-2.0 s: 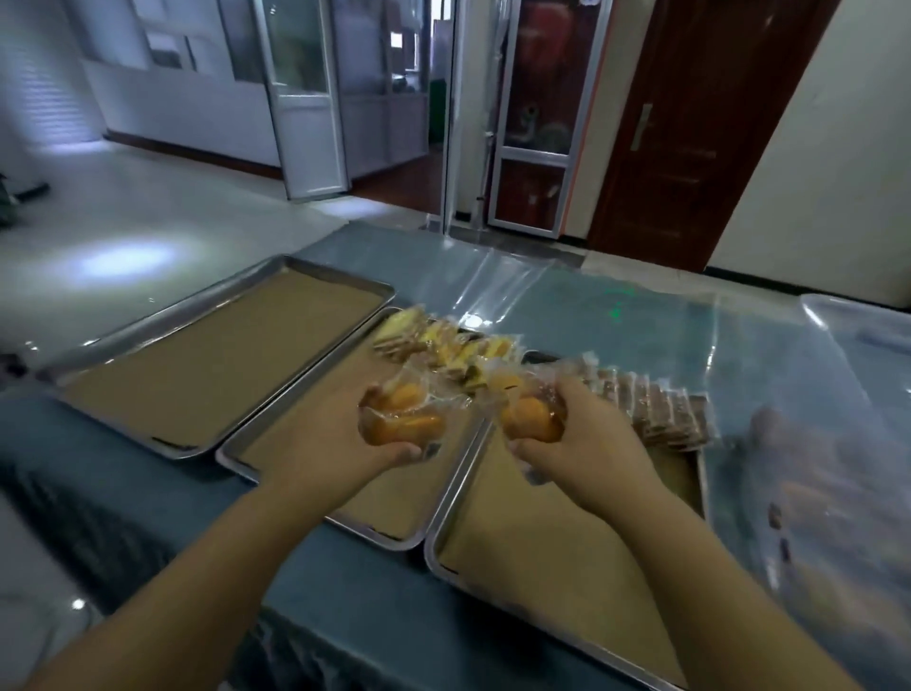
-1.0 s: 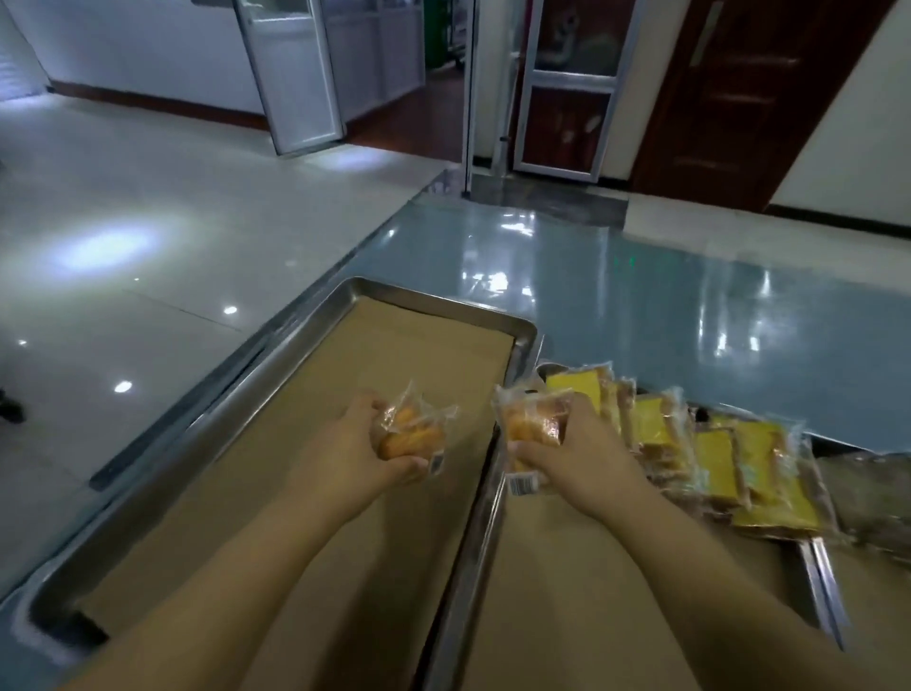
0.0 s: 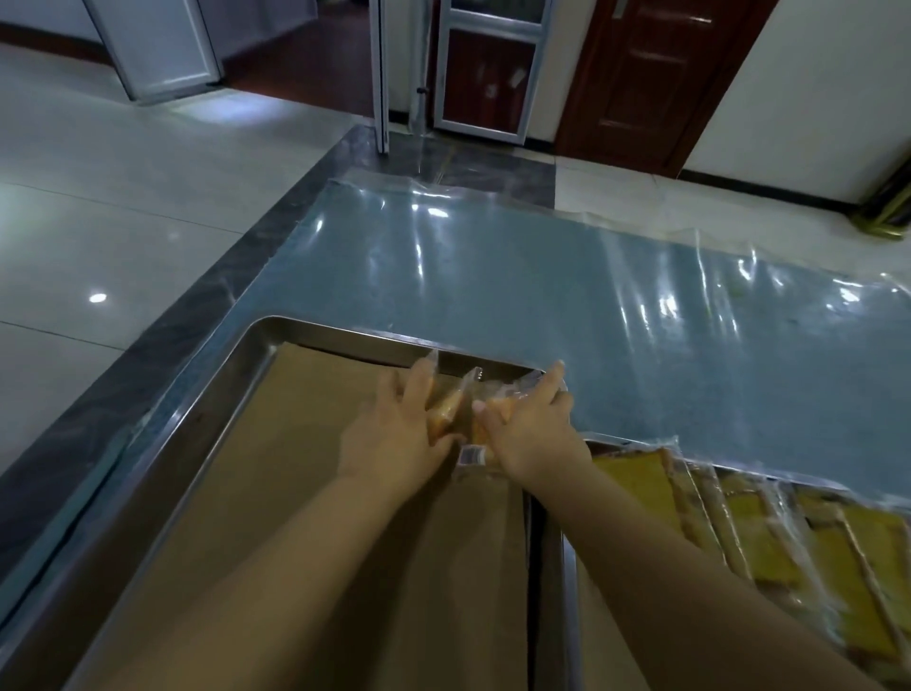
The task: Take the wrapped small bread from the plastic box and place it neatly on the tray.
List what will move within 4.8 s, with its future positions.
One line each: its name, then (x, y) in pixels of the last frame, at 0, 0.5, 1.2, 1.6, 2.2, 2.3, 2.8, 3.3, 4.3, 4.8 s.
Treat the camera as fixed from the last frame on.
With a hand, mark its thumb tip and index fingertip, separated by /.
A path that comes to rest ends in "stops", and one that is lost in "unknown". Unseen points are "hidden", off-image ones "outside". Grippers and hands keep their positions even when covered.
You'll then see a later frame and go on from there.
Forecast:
bunch of wrapped small breads: (443, 406) (451, 429) (452, 403) (445, 408) stops
bunch of wrapped small breads: (497, 415) (510, 441) (511, 415) (516, 431) stops
left hand: (462, 435)/(433, 359) (466, 494)/(461, 391) (459, 459)/(454, 378) (478, 550)/(478, 477) outside unknown
right hand: (477, 402)/(557, 359) (477, 498)/(495, 408) (502, 444)/(529, 385) (601, 545)/(593, 487) outside unknown

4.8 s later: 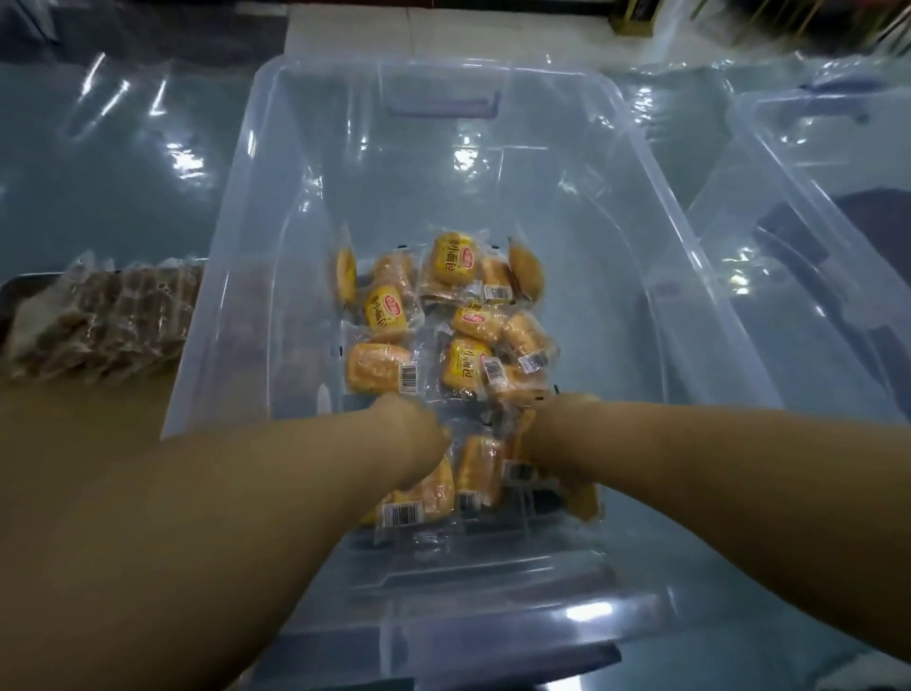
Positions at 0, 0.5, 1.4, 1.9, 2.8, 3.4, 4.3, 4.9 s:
bunch of wrapped small breads: (444, 482) (434, 483) (437, 483) (416, 385) hidden outside outside outside
bunch of wrapped small breads: (544, 469) (531, 466) (528, 466) (508, 366) hidden outside outside outside
left hand: (409, 465)/(443, 428) (419, 465)/(450, 427) (456, 467)/(465, 432) (436, 368)/(429, 313) unknown
right hand: (543, 464)/(531, 455) (550, 464)/(492, 390) (532, 445)/(513, 427) (523, 383)/(522, 343) unknown

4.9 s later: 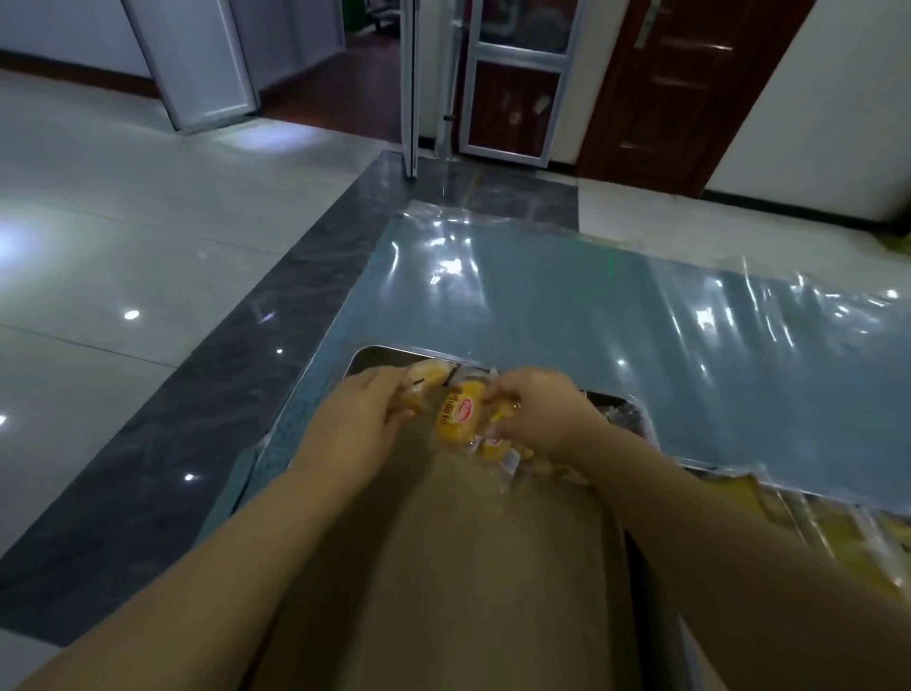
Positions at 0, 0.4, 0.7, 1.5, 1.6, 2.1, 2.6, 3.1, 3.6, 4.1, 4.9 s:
bunch of wrapped small breads: (423, 382) (425, 404) (413, 415) (409, 411) (409, 403) (401, 404) (401, 404) (401, 404) hidden hidden hidden
left hand: (409, 407)/(410, 383) (408, 437)/(435, 408) (376, 454)/(394, 398) (401, 420)/(400, 389) (409, 425)/(399, 389) (419, 476)/(413, 429) outside unknown
right hand: (489, 427)/(478, 396) (501, 411)/(486, 372) (493, 417)/(497, 368) (481, 427)/(473, 396) (484, 425)/(474, 396) (522, 472)/(522, 435) outside unknown

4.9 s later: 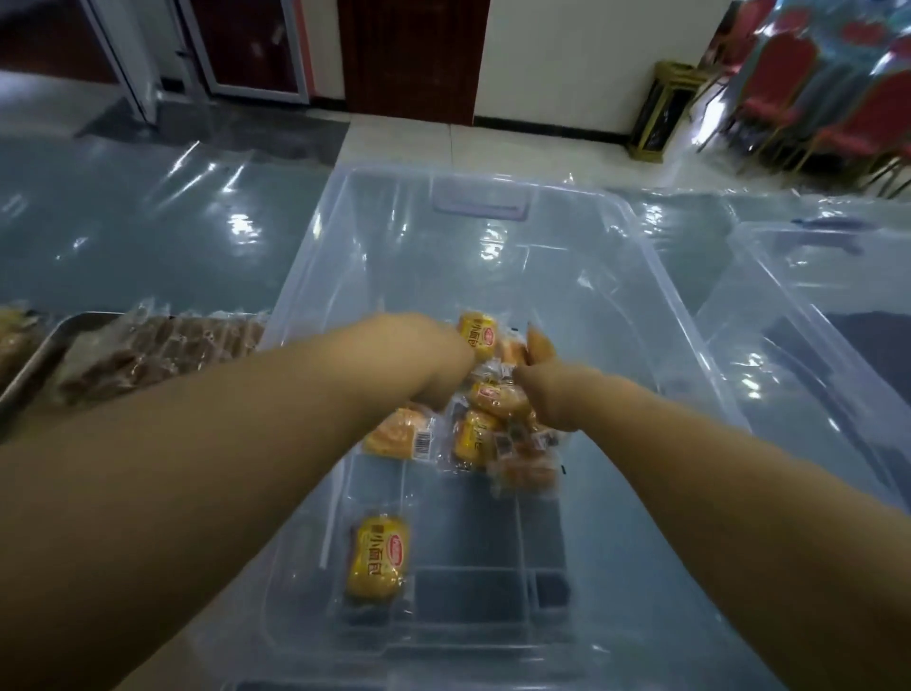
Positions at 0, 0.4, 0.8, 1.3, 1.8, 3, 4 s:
bunch of wrapped small breads: (400, 425) (400, 425) (416, 398) (413, 400) (413, 410) outside outside
bunch of wrapped small breads: (527, 456) (527, 456) (527, 456) (528, 484) (528, 504) (71, 548) outside
left hand: (437, 404)/(453, 382) (425, 406)/(453, 394) (415, 403)/(439, 404) (409, 370)/(430, 360) (419, 379)/(435, 372) outside outside
right hand: (523, 405)/(515, 360) (531, 427)/(518, 372) (533, 420)/(516, 389) (518, 484)/(487, 423) (510, 509)/(494, 432) (101, 474)/(239, 377) outside

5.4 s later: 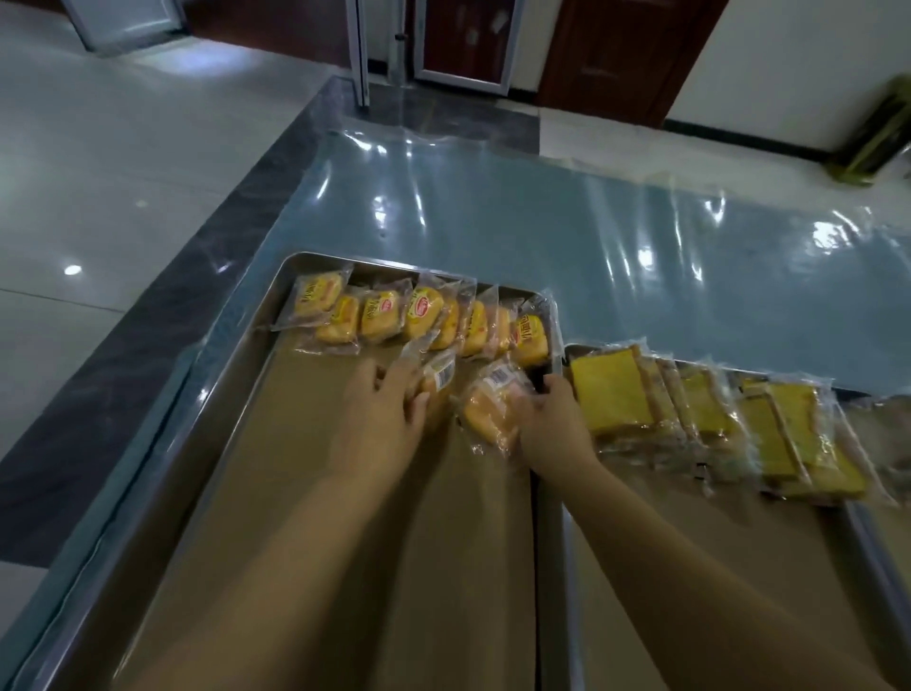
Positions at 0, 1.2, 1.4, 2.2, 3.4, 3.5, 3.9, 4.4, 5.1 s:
bunch of wrapped small breads: (431, 379) (449, 364) (448, 358) (441, 378) stops
left hand: (424, 392)/(417, 360) (444, 411)/(440, 359) (437, 408)/(435, 346) (580, 580)/(577, 530) outside outside outside outside outside
right hand: (519, 389)/(535, 378) (487, 424)/(496, 407) (483, 406)/(496, 392) (697, 592)/(697, 552) outside outside outside outside outside

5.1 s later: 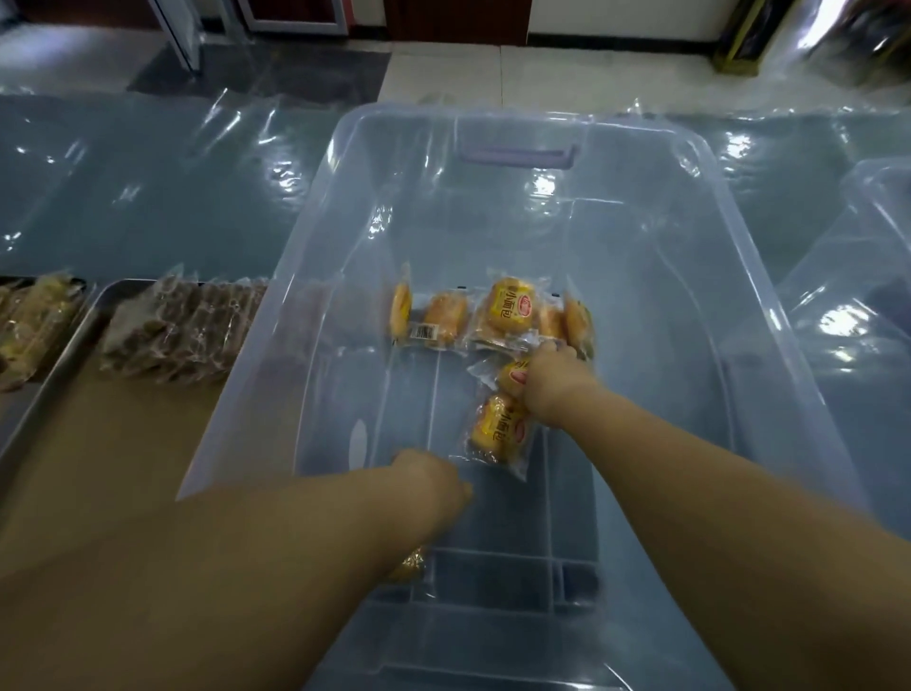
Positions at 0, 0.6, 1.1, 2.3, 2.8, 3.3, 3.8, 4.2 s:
wrapped small bread with yellow label: (406, 558) (435, 449) (442, 408) (538, 288) (498, 263) hidden outside outside
bunch of wrapped small breads: (505, 410) (497, 425) (505, 388) (598, 291) (600, 270) hidden outside outside
left hand: (422, 511)/(452, 485) (414, 424)/(432, 401) (427, 390)/(437, 372) (547, 294)/(522, 287) (513, 258)/(481, 246) outside outside outside
right hand: (525, 378)/(546, 352) (504, 438)/(513, 397) (508, 429)/(526, 391) (579, 308)/(622, 271) (561, 292)/(629, 238) (46, 428)/(220, 210) outside outside

